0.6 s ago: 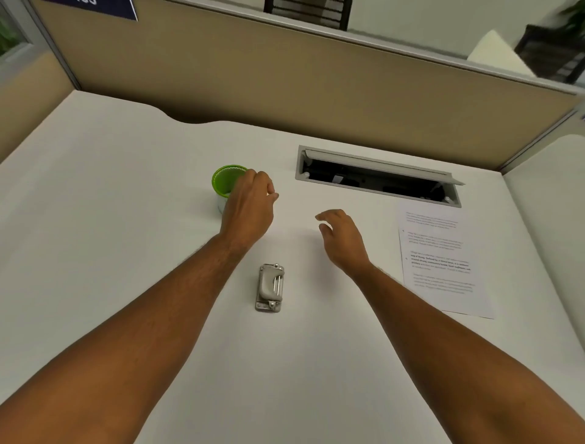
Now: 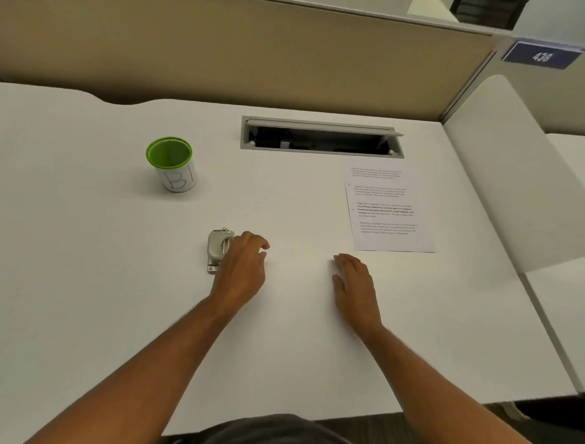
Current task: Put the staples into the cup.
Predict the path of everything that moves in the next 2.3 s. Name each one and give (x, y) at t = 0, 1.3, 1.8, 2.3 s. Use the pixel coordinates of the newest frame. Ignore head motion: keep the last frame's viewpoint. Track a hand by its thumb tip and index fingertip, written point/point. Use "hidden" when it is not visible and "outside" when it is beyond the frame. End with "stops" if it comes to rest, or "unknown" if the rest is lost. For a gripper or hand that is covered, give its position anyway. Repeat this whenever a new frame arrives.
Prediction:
left hand: (261, 253)/(266, 249) (274, 281)/(275, 268) stops

